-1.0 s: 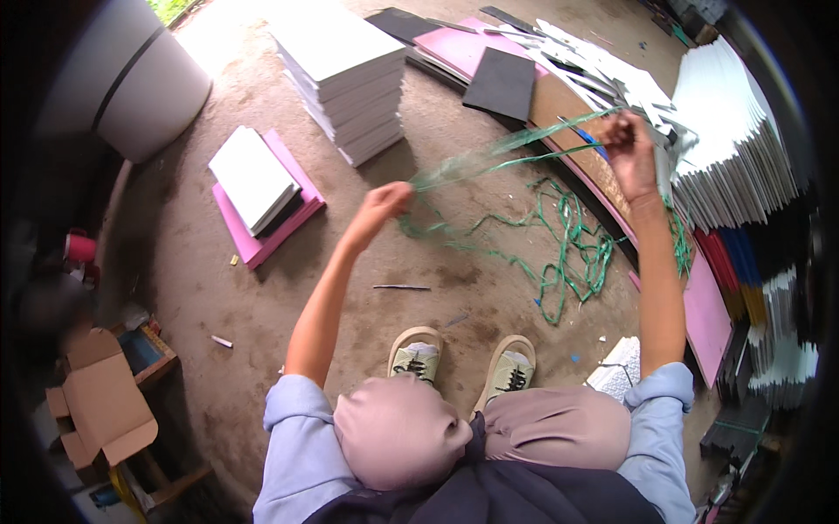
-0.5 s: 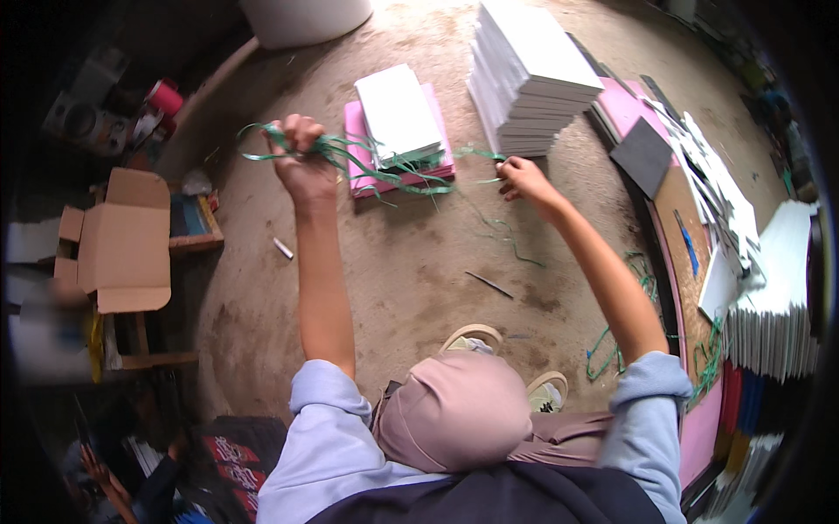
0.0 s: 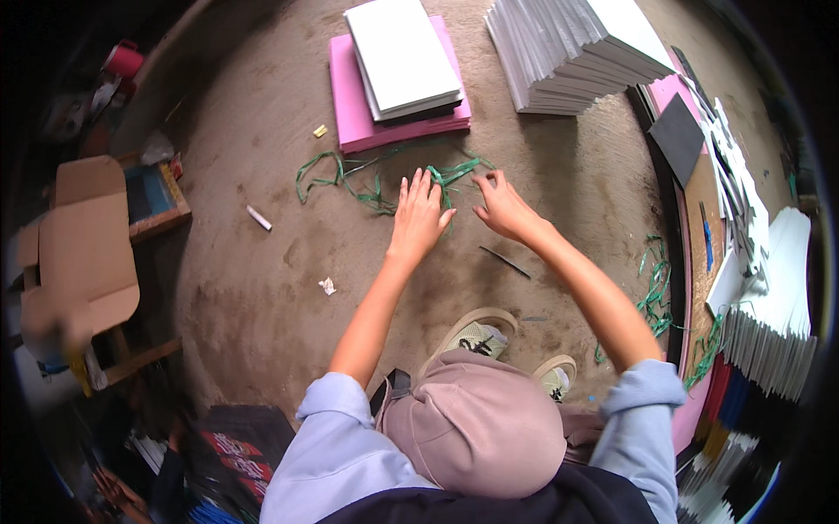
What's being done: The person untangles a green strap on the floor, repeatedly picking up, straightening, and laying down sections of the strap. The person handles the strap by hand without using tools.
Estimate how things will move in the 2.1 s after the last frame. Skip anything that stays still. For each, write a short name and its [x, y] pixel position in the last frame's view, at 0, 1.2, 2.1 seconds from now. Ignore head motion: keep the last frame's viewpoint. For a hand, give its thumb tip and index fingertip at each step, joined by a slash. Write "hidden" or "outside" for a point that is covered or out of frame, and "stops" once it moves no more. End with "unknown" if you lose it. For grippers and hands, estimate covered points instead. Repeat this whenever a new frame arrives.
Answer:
green plastic strap: [391, 190] [443, 192] [443, 192]
green plastic strap: [653, 296] [655, 304] [624, 258]
left hand: [451, 210]/[435, 182] [604, 248]/[613, 240] [617, 257]/[616, 239]
right hand: [482, 208]/[481, 177] [628, 300]/[633, 296] [629, 266]/[627, 257]

